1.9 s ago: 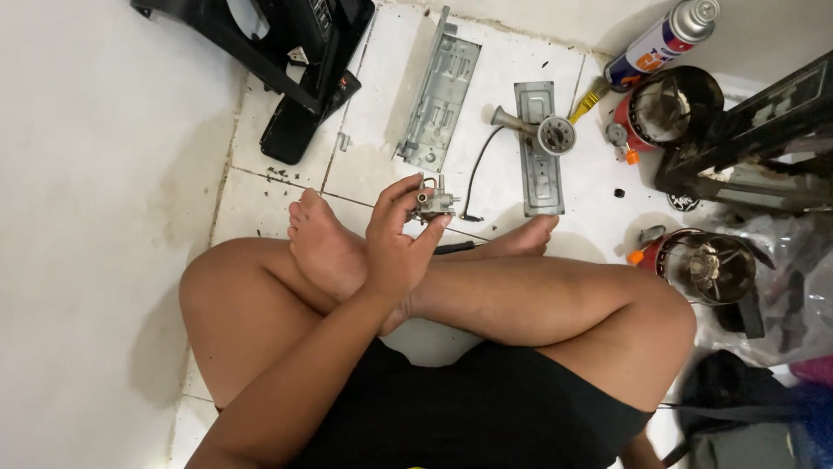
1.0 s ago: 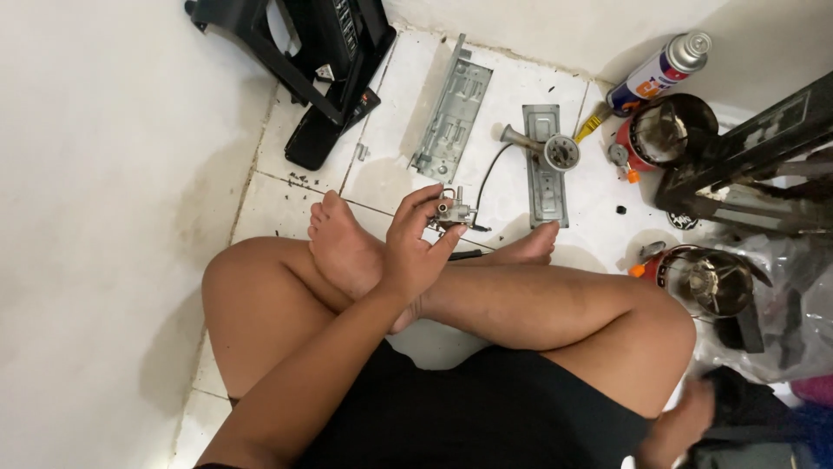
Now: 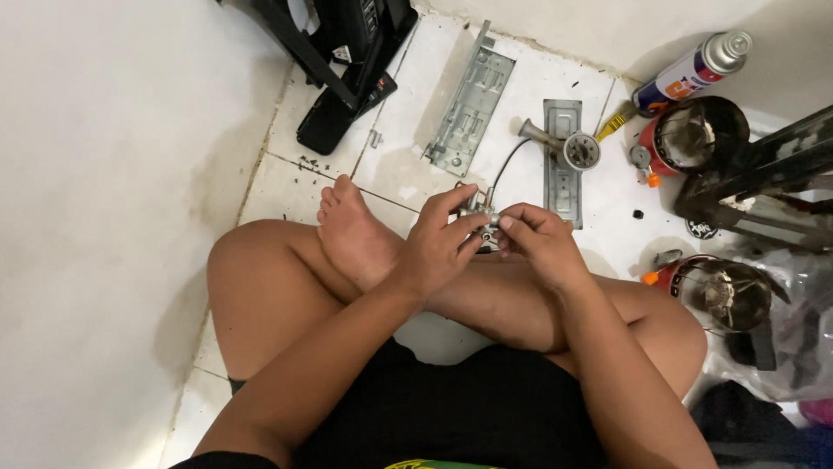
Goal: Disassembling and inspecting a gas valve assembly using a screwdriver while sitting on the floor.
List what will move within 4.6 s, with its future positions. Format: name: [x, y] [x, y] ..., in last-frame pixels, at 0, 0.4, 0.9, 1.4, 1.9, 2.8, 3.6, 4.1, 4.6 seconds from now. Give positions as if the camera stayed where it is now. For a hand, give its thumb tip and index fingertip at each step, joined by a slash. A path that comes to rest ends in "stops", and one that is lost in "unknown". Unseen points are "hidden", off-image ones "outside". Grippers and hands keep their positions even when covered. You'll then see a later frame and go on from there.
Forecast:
left hand: [484, 233]/[489, 216] [477, 231]/[497, 217] [483, 236]/[499, 223] [489, 242]/[498, 226] [488, 244]/[499, 230] [491, 244]/[499, 228] [493, 245]/[497, 224] [487, 242]/[500, 230] [485, 232]/[500, 222]
right hand: [507, 221]/[499, 223] [499, 231]/[498, 226] [499, 234]/[500, 227] [503, 238]/[504, 232] [506, 227]/[501, 239] [503, 233]/[502, 230] [499, 240]/[504, 229] [507, 231]/[502, 239] [498, 232]/[500, 227]

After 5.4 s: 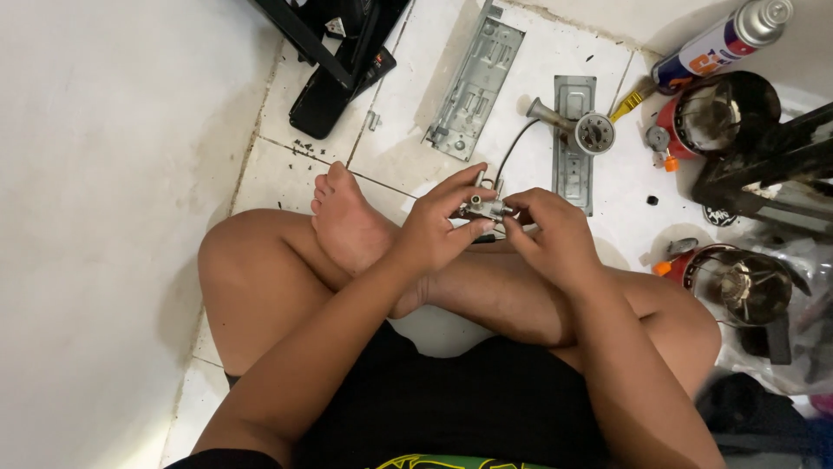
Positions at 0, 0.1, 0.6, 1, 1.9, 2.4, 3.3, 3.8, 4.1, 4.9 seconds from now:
silver gas valve assembly with copper tube: [485, 208] [486, 209] [488, 211] [489, 215] [488, 207] [479, 196] [478, 195] [475, 198] [477, 197] [489, 173]
left hand: [493, 224]/[496, 193] [494, 226]/[494, 192] [497, 233]/[497, 200] [498, 231]/[502, 203] [493, 221]/[499, 194] [465, 185]/[466, 154] [462, 176]/[474, 156] [477, 194]/[474, 177] [478, 191]/[476, 175] [463, 180]/[466, 186]
right hand: [507, 220]/[506, 205] [505, 219]/[508, 204] [511, 216]/[510, 214] [509, 218]/[511, 216] [522, 194]/[500, 216] [500, 207]/[495, 175] [503, 196]/[496, 193] [488, 204]/[487, 189] [488, 201]/[487, 189] [490, 199]/[484, 199]

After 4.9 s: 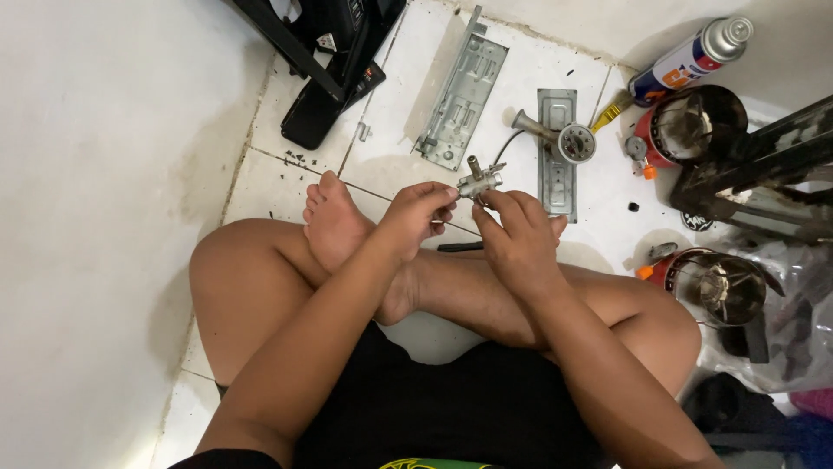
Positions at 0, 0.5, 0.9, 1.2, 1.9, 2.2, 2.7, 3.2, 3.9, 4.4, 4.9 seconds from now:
silver gas valve assembly with copper tube: [478, 184] [479, 184] [484, 189] [483, 192] [473, 193] [481, 196] [491, 195] [474, 208] [478, 204] [475, 206] [486, 194]
left hand: [453, 191]/[456, 197] [458, 194]/[458, 196] [465, 202]/[456, 168] [477, 218]/[470, 175] [474, 214]/[460, 169] [477, 218]/[462, 170] [452, 192]/[464, 172] [463, 198]/[458, 182] [445, 197]/[454, 177] [458, 193]/[457, 175] [483, 235]/[466, 165]
right hand: [479, 208]/[473, 208] [482, 206]/[476, 204] [505, 193]/[507, 187] [504, 193]/[505, 186] [489, 216]/[489, 172] [485, 219]/[491, 174] [494, 213]/[492, 170] [483, 233]/[483, 189] [480, 228]/[483, 183] [478, 229]/[479, 185] [496, 199]/[497, 179]

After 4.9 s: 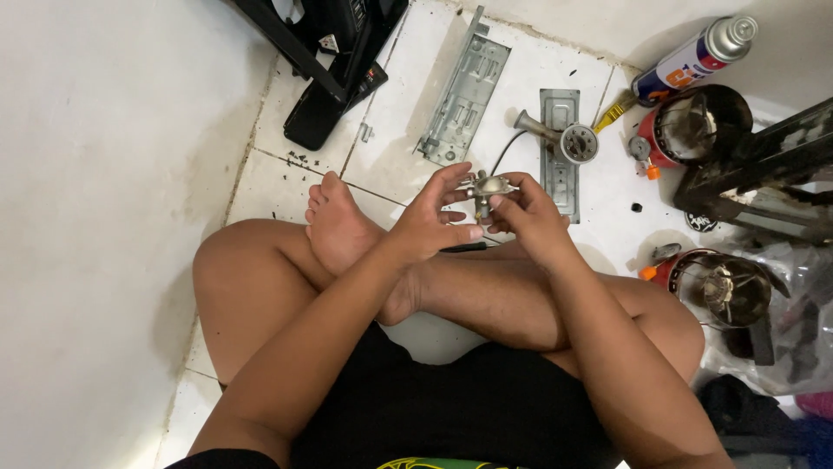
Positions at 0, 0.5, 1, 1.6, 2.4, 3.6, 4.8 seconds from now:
silver gas valve assembly with copper tube: [487, 194] [482, 197] [483, 195] [471, 198] [474, 206] [473, 211] [481, 198]
left hand: [484, 235]/[467, 165] [485, 223]/[470, 176] [485, 224]/[473, 174] [467, 201]/[466, 174] [476, 217]/[472, 180] [474, 223]/[474, 183] [464, 189]/[466, 176]
right hand: [497, 199]/[497, 180] [499, 199]/[492, 177] [493, 212]/[496, 177] [480, 218]/[490, 183] [496, 205]/[498, 207] [494, 212]/[499, 215] [466, 229]/[496, 172]

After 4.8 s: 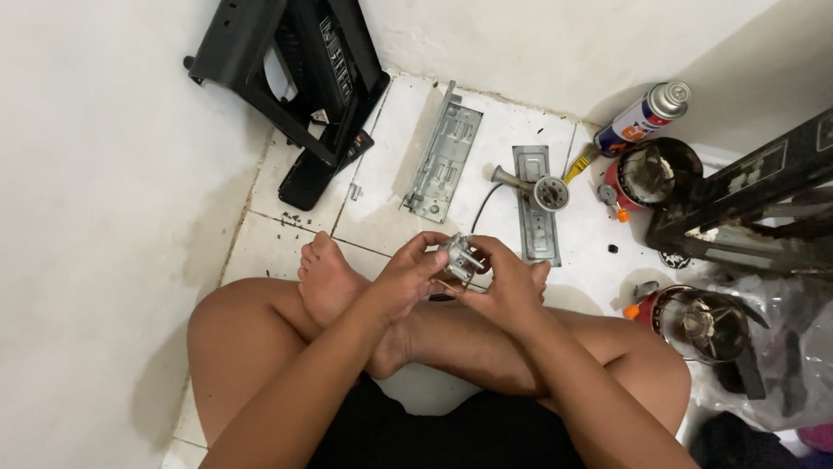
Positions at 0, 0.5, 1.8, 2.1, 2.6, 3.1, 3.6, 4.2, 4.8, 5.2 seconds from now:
silver gas valve assembly with copper tube: [459, 259] [462, 257] [463, 267] [464, 274] [452, 255] [450, 264] [446, 265] [452, 270] [455, 277] [454, 277]
left hand: [443, 252]/[446, 239] [449, 252]/[451, 238] [453, 264]/[452, 246] [456, 274]/[454, 252] [466, 277]/[444, 228] [465, 283]/[450, 239] [461, 281]/[448, 241] [459, 287]/[442, 242] [456, 292]/[454, 256] [451, 290]/[453, 253]
right hand: [447, 289]/[470, 236] [449, 283]/[469, 235] [456, 287]/[466, 243] [461, 292]/[467, 248] [460, 303]/[473, 242] [455, 300]/[463, 247] [456, 300]/[459, 249] [468, 269]/[464, 254] [471, 272]/[470, 269] [468, 271]/[466, 269]

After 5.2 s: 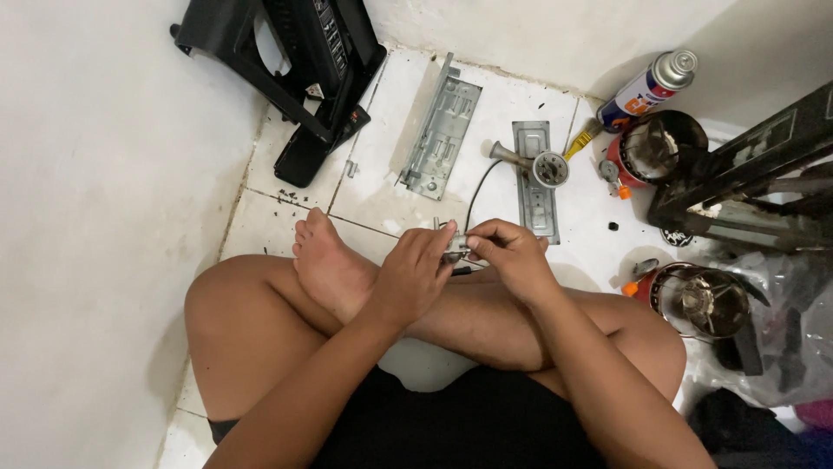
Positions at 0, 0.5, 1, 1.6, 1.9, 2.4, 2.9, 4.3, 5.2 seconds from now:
silver gas valve assembly with copper tube: [456, 245] [460, 246] [462, 247] [461, 247] [456, 240] [450, 231] [458, 218] [463, 221] [465, 222]
left hand: [452, 258]/[456, 219] [458, 259]/[461, 222] [459, 260]/[459, 220] [458, 261]/[458, 220] [468, 264]/[436, 197] [449, 234]/[441, 208] [451, 236]/[440, 203] [429, 209]/[444, 208] [430, 213]/[445, 209]
right hand: [470, 240]/[468, 238] [473, 242]/[470, 243] [485, 237]/[475, 249] [480, 237]/[476, 255] [499, 217]/[483, 226] [465, 249]/[465, 241] [477, 226]/[472, 250] [489, 215]/[478, 243] [491, 210]/[474, 236]

